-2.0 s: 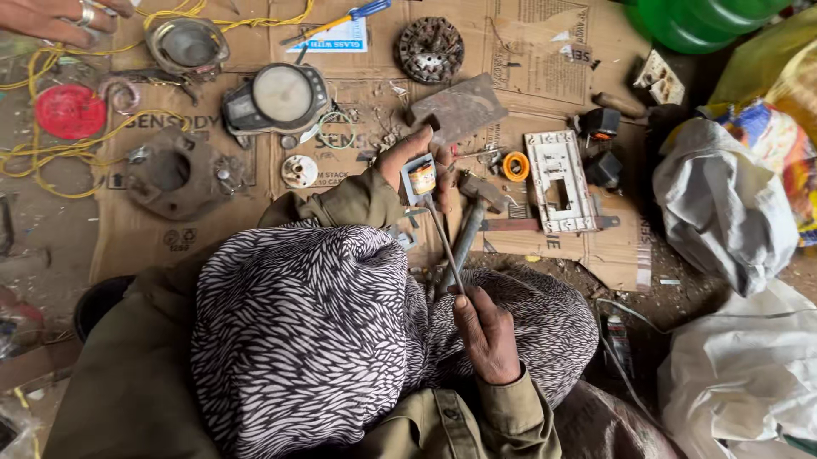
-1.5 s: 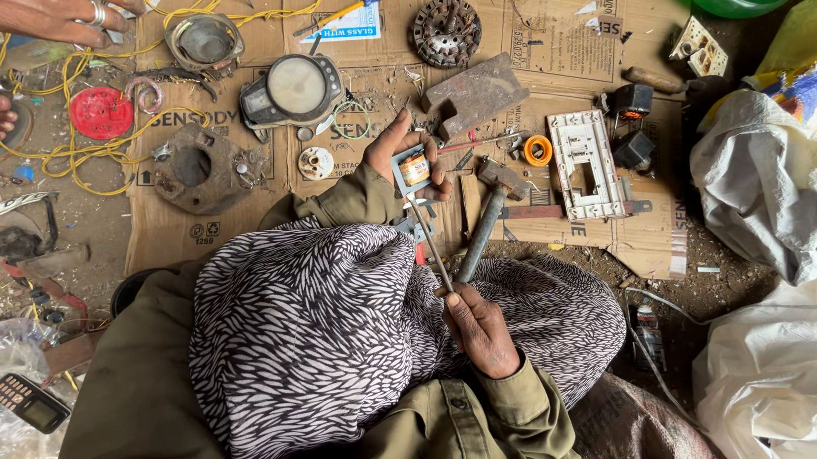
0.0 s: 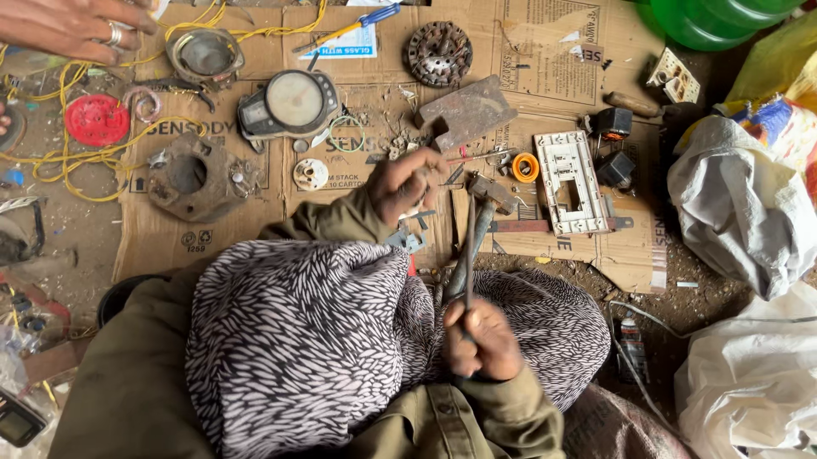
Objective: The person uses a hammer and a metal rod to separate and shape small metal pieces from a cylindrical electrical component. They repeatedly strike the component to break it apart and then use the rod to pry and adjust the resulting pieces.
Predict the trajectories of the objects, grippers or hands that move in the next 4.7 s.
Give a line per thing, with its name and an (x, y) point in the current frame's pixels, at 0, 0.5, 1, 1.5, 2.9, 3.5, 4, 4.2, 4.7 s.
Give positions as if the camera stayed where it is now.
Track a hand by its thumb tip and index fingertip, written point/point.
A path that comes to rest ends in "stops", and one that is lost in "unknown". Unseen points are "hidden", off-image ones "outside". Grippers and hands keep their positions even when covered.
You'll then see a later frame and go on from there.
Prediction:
long screwdriver with dark handle: (468, 274) (444, 260) (456, 275) (443, 249) (458, 255) (459, 250) (464, 243) (477, 205) (463, 251)
small transformer with copper coil: (415, 191) (407, 183) (400, 174) (398, 175) (415, 186) (423, 187) (420, 170) (446, 219) (422, 186)
left hand: (415, 181)/(438, 177) (417, 153)/(419, 169) (408, 153)/(409, 151) (393, 139)/(408, 152) (426, 203)/(426, 164) (419, 184)/(433, 159) (426, 189)/(432, 145) (442, 225)/(463, 188) (428, 203)/(437, 160)
right hand: (466, 310)/(443, 317) (455, 298)/(445, 291) (452, 300)/(455, 277) (460, 296)/(462, 271) (477, 306)/(481, 284) (472, 293)/(473, 270) (474, 271)/(469, 255) (496, 258)/(496, 234) (480, 298)/(481, 277)

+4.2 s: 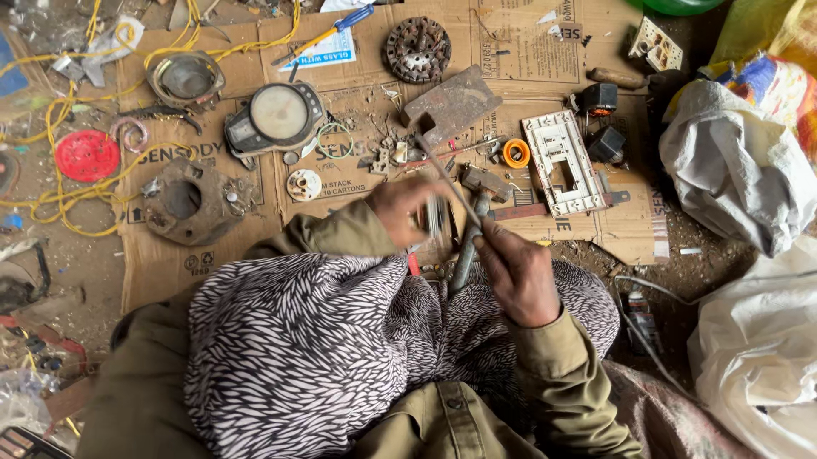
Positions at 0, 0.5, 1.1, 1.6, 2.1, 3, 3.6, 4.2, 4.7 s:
long screwdriver with dark handle: (460, 198) (451, 244) (458, 246) (457, 248) (417, 228) (426, 168) (431, 240) (427, 235) (489, 184)
small transformer with copper coil: (431, 214) (403, 184) (400, 187) (409, 196) (409, 181) (397, 207) (369, 169) (381, 167) (406, 199)
left hand: (428, 221)/(444, 182) (411, 200)/(414, 157) (412, 197)/(413, 155) (400, 198)/(419, 161) (424, 199)/(401, 135) (392, 162)/(439, 197) (344, 138)/(393, 150) (354, 143)/(396, 146) (413, 229)/(408, 141)
right hand: (483, 247)/(482, 224) (472, 289)/(472, 268) (482, 289)/(480, 268) (476, 286)/(476, 266) (420, 271)/(409, 252) (409, 231)/(421, 186) (449, 270)/(447, 255) (439, 269)/(432, 259) (464, 239)/(472, 223)

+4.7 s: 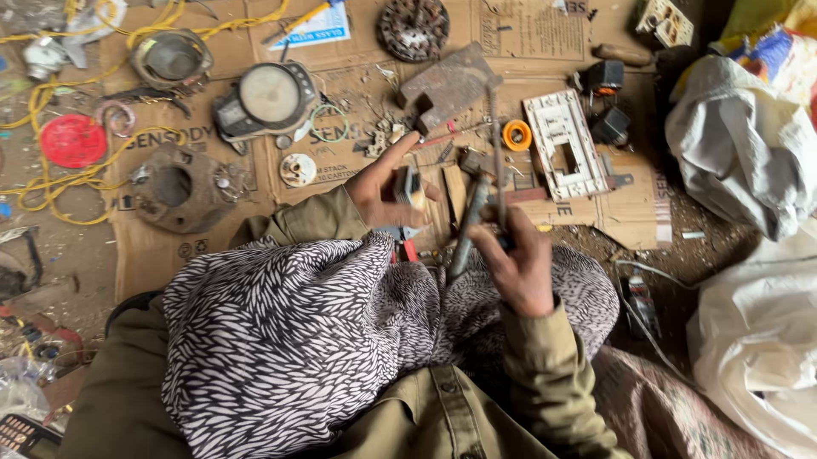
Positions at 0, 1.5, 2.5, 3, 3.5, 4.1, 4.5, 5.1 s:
long screwdriver with dark handle: (498, 172) (451, 146) (484, 144) (455, 144) (458, 134) (475, 142) (452, 163) (423, 236)
small transformer with copper coil: (410, 187) (417, 201) (387, 174) (403, 177) (396, 164) (402, 179) (386, 175) (362, 167)
left hand: (416, 219)/(412, 125) (419, 241)/(417, 136) (369, 163)/(408, 149) (392, 199)/(423, 144) (384, 190)/(407, 125) (390, 207)/(410, 128) (388, 197)/(400, 136) (351, 164)/(364, 143)
right hand: (470, 230)/(478, 213) (418, 239)/(439, 172) (440, 213)/(457, 179) (404, 220)/(433, 182) (402, 220)/(435, 178) (409, 216)/(445, 191) (434, 224)/(442, 204) (443, 267)/(442, 246)

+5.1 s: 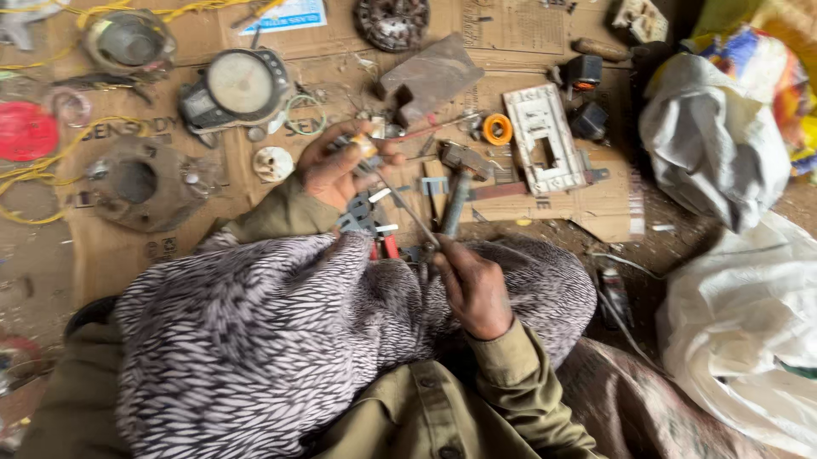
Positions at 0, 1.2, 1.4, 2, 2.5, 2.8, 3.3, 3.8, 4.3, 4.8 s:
long screwdriver with dark handle: (421, 227) (429, 245) (422, 237) (407, 246) (440, 231) (429, 235) (424, 230) (443, 215) (429, 151) (435, 203)
small transformer with copper coil: (361, 153) (360, 180) (365, 164) (365, 167) (380, 150) (377, 156) (376, 147) (378, 160) (398, 183) (373, 174)
left hand: (351, 149)/(364, 128) (365, 154)/(385, 151) (369, 136)/(381, 144) (361, 131)/(371, 137) (374, 161)/(353, 141) (371, 169)/(355, 145) (369, 164)/(373, 135) (377, 155)/(384, 115) (387, 160)/(408, 135) (359, 138)/(379, 150)
right hand: (441, 260)/(440, 238) (448, 280)/(445, 265) (441, 275)/(440, 255) (429, 286)/(428, 266) (457, 267)/(457, 248) (449, 271)/(450, 251) (441, 264)/(443, 247) (456, 248)/(453, 235) (391, 206)/(399, 178) (432, 218)/(423, 204)

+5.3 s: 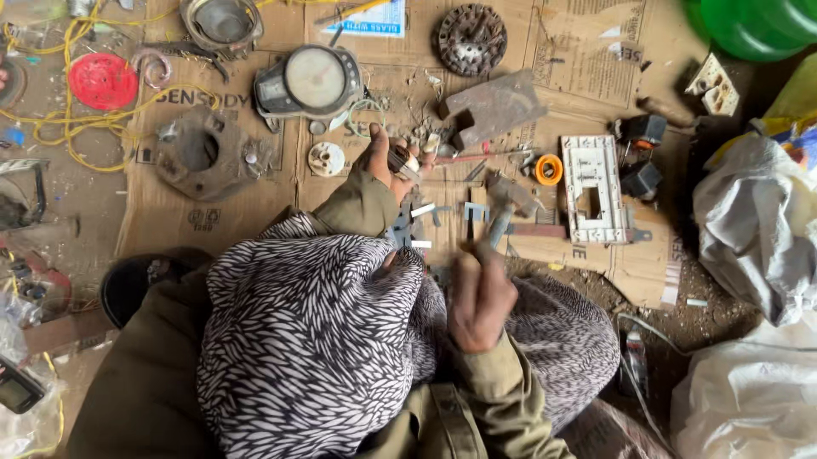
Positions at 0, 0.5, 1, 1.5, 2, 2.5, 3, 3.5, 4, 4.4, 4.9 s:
long screwdriver with dark handle: (470, 242) (441, 245) (446, 245) (441, 248) (425, 242) (502, 194) (558, 166) (467, 167) (440, 173) (459, 161) (460, 174)
small transformer with copper coil: (403, 163) (413, 179) (394, 163) (399, 170) (400, 167) (410, 197) (431, 205) (432, 210) (406, 194) stops
left hand: (372, 137)/(393, 152) (383, 139)/(402, 151) (365, 121)/(399, 144) (374, 118)/(412, 161) (380, 121)/(413, 163) (417, 157)/(424, 189) (439, 187)/(442, 157) (436, 182)/(441, 157) (402, 169)/(429, 150) (406, 161)/(433, 149) (393, 149)/(428, 148)
right hand: (460, 266)/(457, 253) (445, 258)/(442, 247) (460, 274)/(461, 254) (457, 280)/(458, 260) (441, 277)/(440, 257) (448, 250)/(471, 220) (465, 221)/(501, 181) (411, 229)/(449, 180) (406, 234)/(444, 182) (398, 226)/(443, 174) (405, 229)/(446, 197)

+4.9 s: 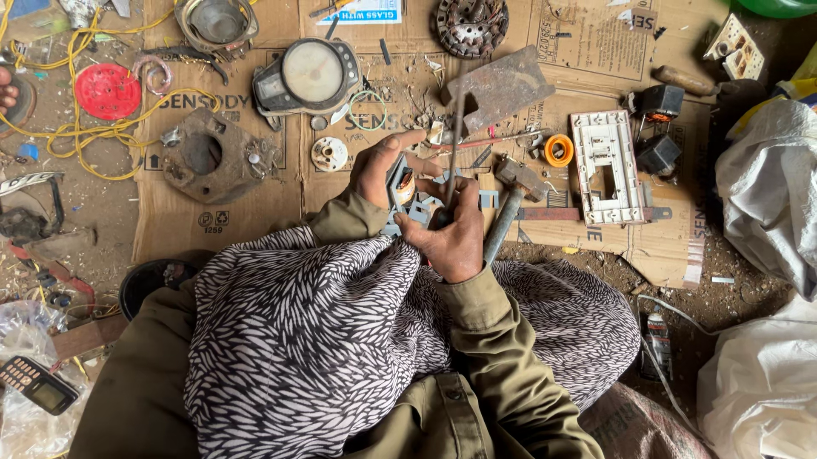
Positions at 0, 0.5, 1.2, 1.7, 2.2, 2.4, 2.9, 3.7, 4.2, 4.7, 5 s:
long screwdriver with dark handle: (453, 159) (441, 207) (425, 224) (417, 233) (440, 173) (446, 199) (460, 230) (442, 231) (441, 234) (423, 229) (426, 235)
small transformer with copper coil: (401, 184) (381, 165) (384, 159) (382, 157) (394, 168) (398, 169) (412, 168) (400, 155) (403, 166) (397, 159) hidden
left hand: (384, 135)/(422, 132) (356, 111)/(399, 144) (364, 108)/(384, 138) (354, 109)/(390, 136) (365, 130)/(405, 146) (393, 151)/(405, 129) (421, 182)/(410, 154) (379, 119)/(404, 134) (379, 124)/(407, 147) (381, 127)/(404, 140) (394, 131)/(399, 138)
right hand: (398, 219)/(440, 184) (448, 239)/(448, 221) (445, 264)/(449, 245) (434, 264)/(433, 251) (449, 217)/(449, 205) (457, 239)/(457, 223) (468, 262)/(469, 244) (453, 261)/(459, 242) (455, 262)/(459, 243) (434, 262)/(430, 252) (435, 260)/(425, 252)

